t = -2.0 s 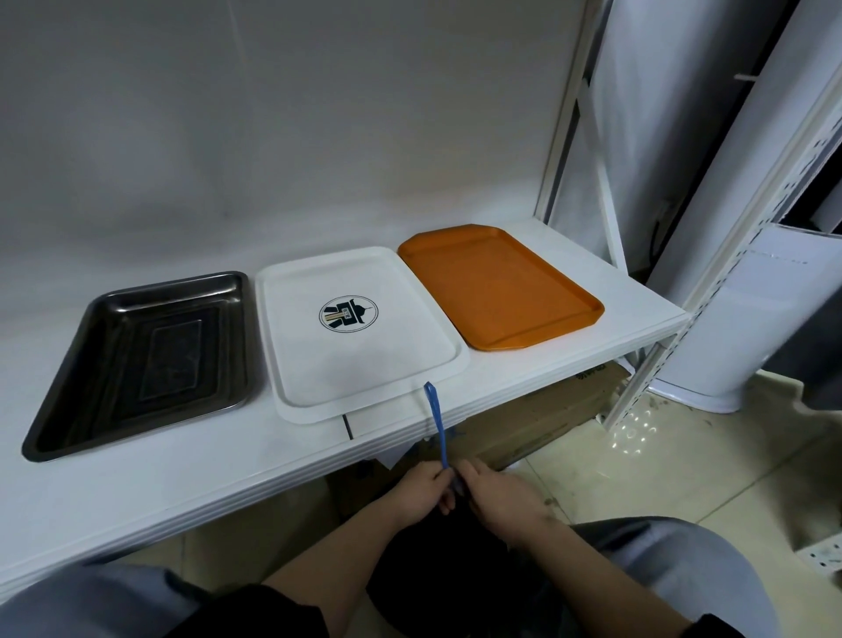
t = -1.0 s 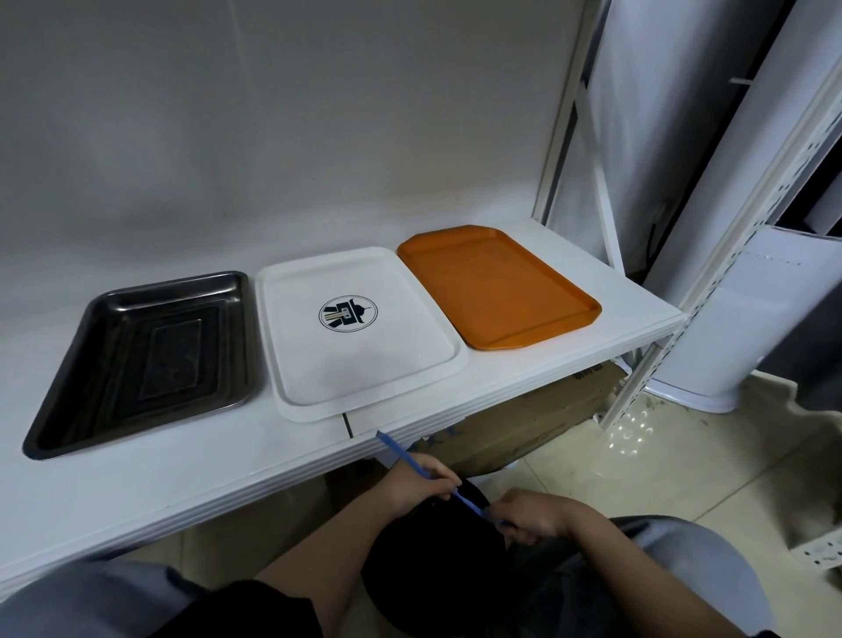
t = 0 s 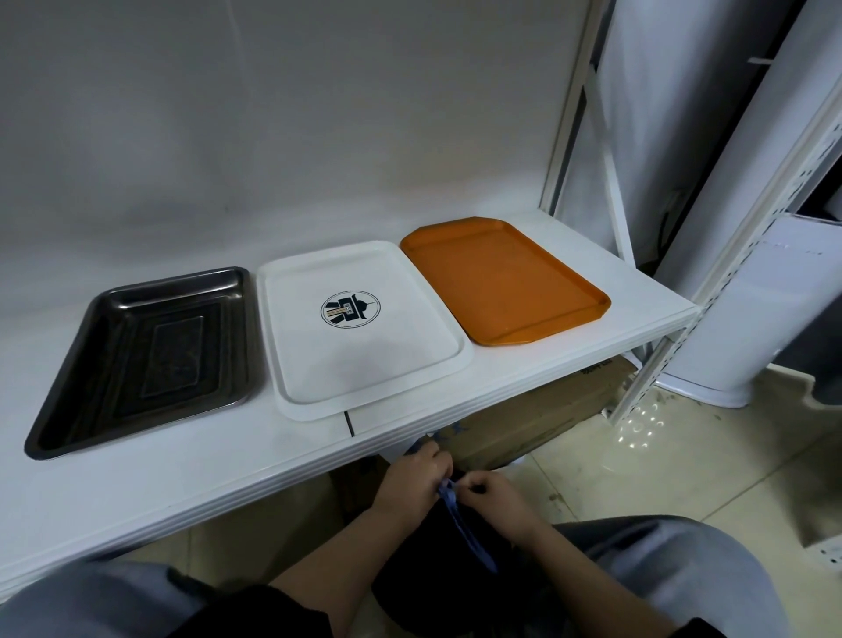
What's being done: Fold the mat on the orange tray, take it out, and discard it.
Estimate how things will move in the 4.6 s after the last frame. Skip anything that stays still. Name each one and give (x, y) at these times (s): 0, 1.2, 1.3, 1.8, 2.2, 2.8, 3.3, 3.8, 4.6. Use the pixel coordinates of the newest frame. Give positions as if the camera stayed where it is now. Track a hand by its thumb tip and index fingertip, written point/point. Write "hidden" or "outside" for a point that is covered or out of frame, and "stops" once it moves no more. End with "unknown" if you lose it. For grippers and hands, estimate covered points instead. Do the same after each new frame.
left hand: (440, 473)/(442, 467) (446, 479)/(447, 482) (443, 476)/(446, 481) (420, 477)/(423, 483) (395, 494)/(393, 504) (411, 472)/(418, 479) (395, 486)/(388, 494) (451, 451)/(444, 452) (460, 473)/(459, 485)
right hand: (454, 488)/(457, 502) (468, 465)/(461, 461) (467, 458)/(460, 460) (466, 476)/(484, 504) (493, 484)/(511, 509) (505, 464)/(503, 464) (515, 478)/(509, 478) (441, 479)/(447, 486) (454, 430)/(457, 457)

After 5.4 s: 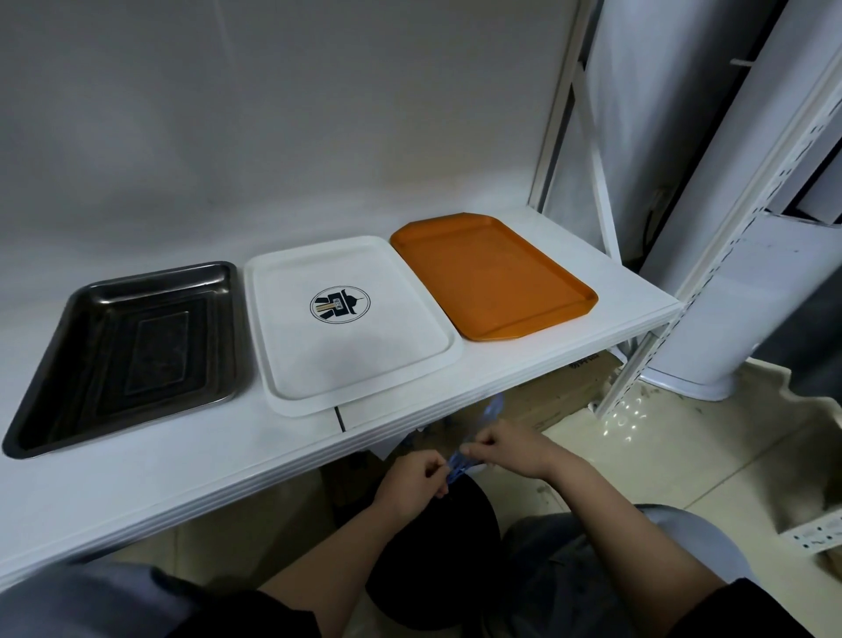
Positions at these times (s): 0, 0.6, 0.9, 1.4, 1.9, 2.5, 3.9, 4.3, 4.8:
left hand: (447, 463)/(452, 478) (449, 464)/(454, 483) (434, 455)/(446, 476) (441, 473)/(443, 473) (441, 485)/(444, 482) (422, 472)/(430, 462) (412, 485)/(399, 507) (385, 543)/(382, 525) (410, 491)/(400, 501)
right hand: (458, 446)/(492, 459) (432, 414)/(435, 423) (450, 456)/(455, 463) (453, 496)/(454, 514) (441, 492)/(432, 487) (437, 482)/(436, 490) (444, 467)/(437, 470) (483, 516)/(479, 492) (467, 468)/(455, 442)

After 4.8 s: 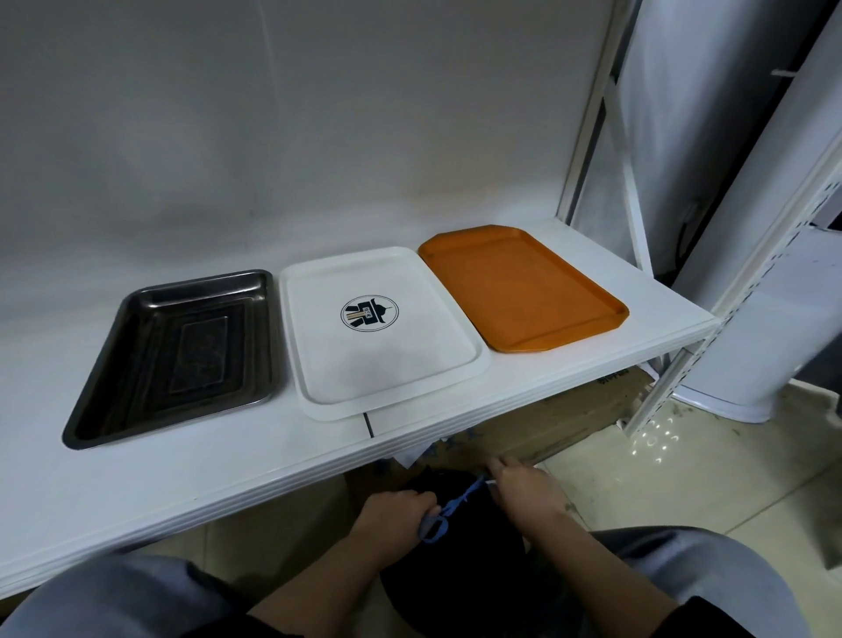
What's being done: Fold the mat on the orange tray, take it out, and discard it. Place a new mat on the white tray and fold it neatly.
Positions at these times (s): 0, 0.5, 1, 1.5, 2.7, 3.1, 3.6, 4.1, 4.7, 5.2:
black trash bag with blue drawstring: (457, 539) (451, 535) (457, 541) (446, 558) hidden hidden hidden hidden hidden hidden
left hand: (435, 500)/(426, 509) (443, 481)/(438, 492) (461, 559)/(442, 504) (438, 557)/(430, 539) (411, 347)/(413, 373) (457, 67)/(414, 101) unknown
right hand: (492, 479)/(481, 453) (473, 501)/(473, 480) (486, 508)/(472, 501) (444, 561)/(436, 539) (475, 358)/(472, 370) (487, 77)/(504, 120) outside outside outside outside

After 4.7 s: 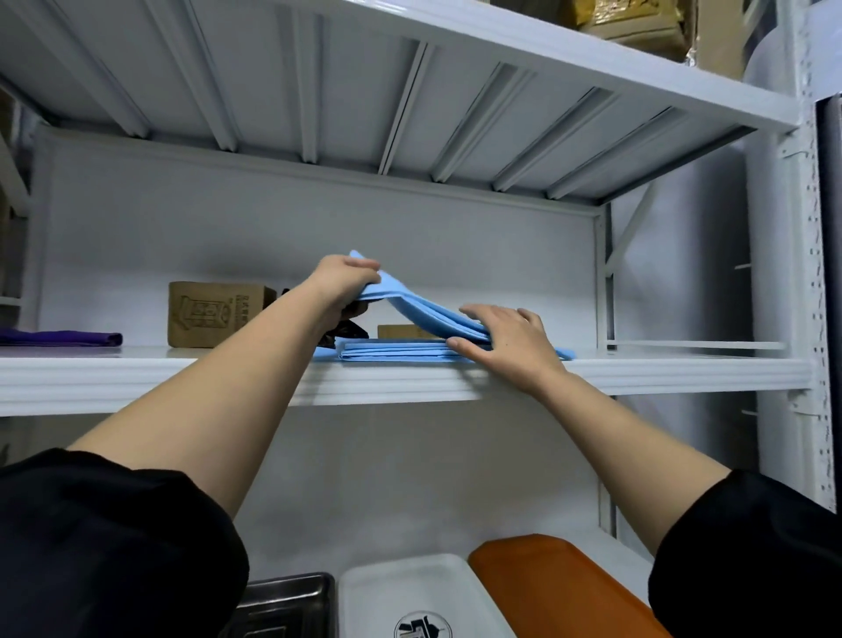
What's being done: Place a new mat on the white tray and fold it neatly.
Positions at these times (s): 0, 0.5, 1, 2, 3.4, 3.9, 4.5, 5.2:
blue and white disposable mat: (432, 313) (442, 343) (484, 413) (449, 574) outside (523, 630) (485, 623) (462, 637)
left hand: (377, 280)/(384, 267) (370, 299)/(369, 313) (400, 389)/(402, 371) (379, 571)/(381, 557) outside/(474, 623) outside/(490, 623) (412, 558)/(404, 532) outside/(298, 624)
right hand: (449, 334)/(457, 312) (475, 347)/(446, 331) (524, 505)/(494, 436) (520, 580)/(518, 576) (586, 628)/(606, 615) (583, 602)/(581, 602) (430, 527)/(421, 536) outside

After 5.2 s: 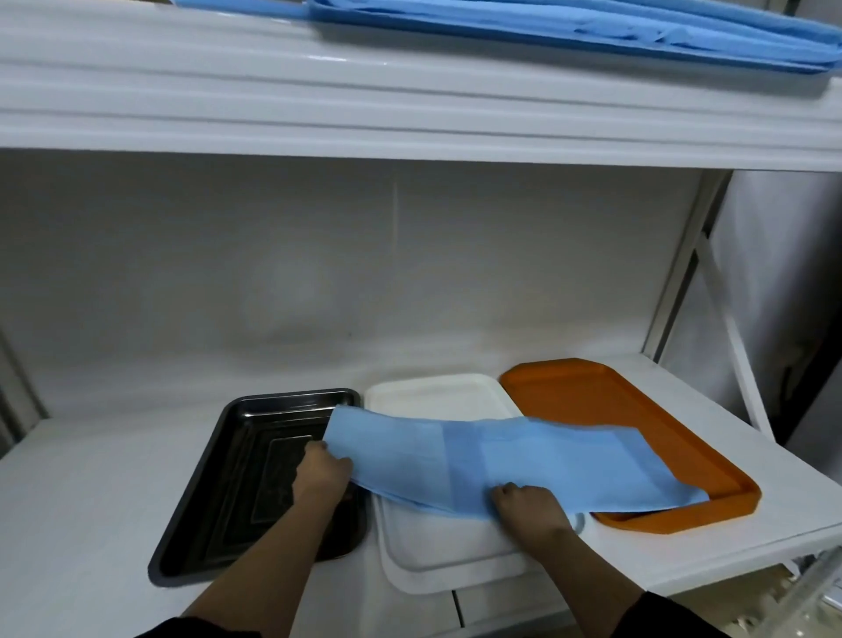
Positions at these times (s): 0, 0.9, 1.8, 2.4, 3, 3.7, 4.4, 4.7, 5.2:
blue and white disposable mat: (500, 464) (520, 465) (493, 471) (449, 462) (449, 465) (462, 468) stops
left hand: (344, 462)/(322, 444) (395, 508)/(395, 458) (336, 398)/(334, 407) (231, 471)/(245, 466) (301, 446)/(255, 446) (423, 451)/(400, 411) (418, 454)/(406, 410) (424, 450)/(415, 403) (450, 430)/(463, 376)
right hand: (530, 572)/(520, 530) (510, 498)/(526, 488) (394, 369)/(383, 382) (384, 483)/(400, 454) (436, 470)/(451, 453) (504, 436)/(499, 420) (531, 410)/(518, 400) (535, 400)/(526, 388) (549, 415)/(548, 401)

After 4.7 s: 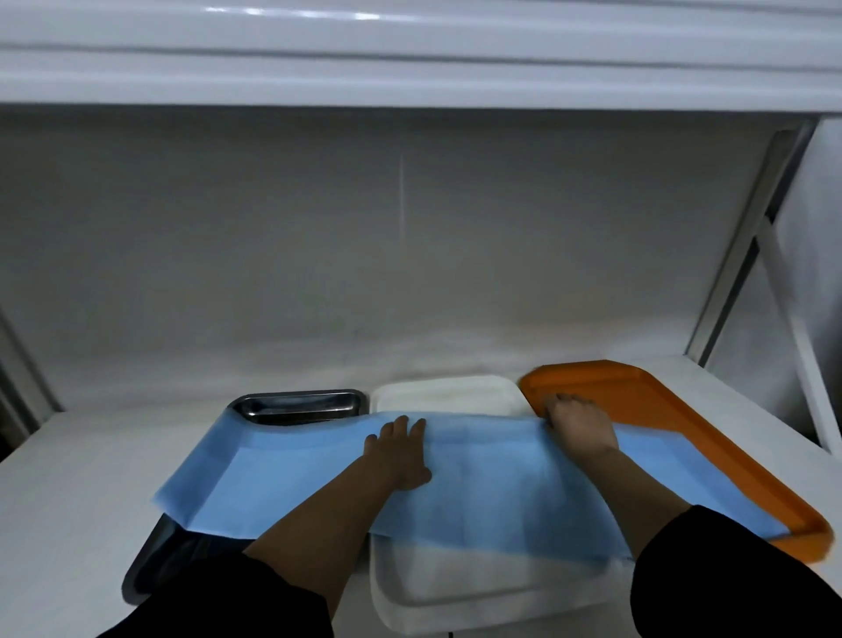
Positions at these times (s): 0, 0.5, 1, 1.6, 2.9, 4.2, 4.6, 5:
blue and white disposable mat: (471, 480) (468, 483) (452, 499) (471, 545) (451, 569) (453, 463) (458, 458) (457, 477)
left hand: (427, 466)/(420, 411) (455, 445)/(472, 384) (336, 471)/(358, 454) outside/(304, 594) (397, 549)/(404, 494) (392, 357)/(385, 329) (411, 408)/(404, 350) (405, 453)/(403, 398)
right hand: (556, 411)/(547, 398) (570, 434)/(569, 419) (614, 467)/(625, 461) (653, 626)/(655, 615) (524, 542)/(512, 500) (538, 353)/(533, 342) (518, 403)/(523, 352) (503, 449)/(503, 404)

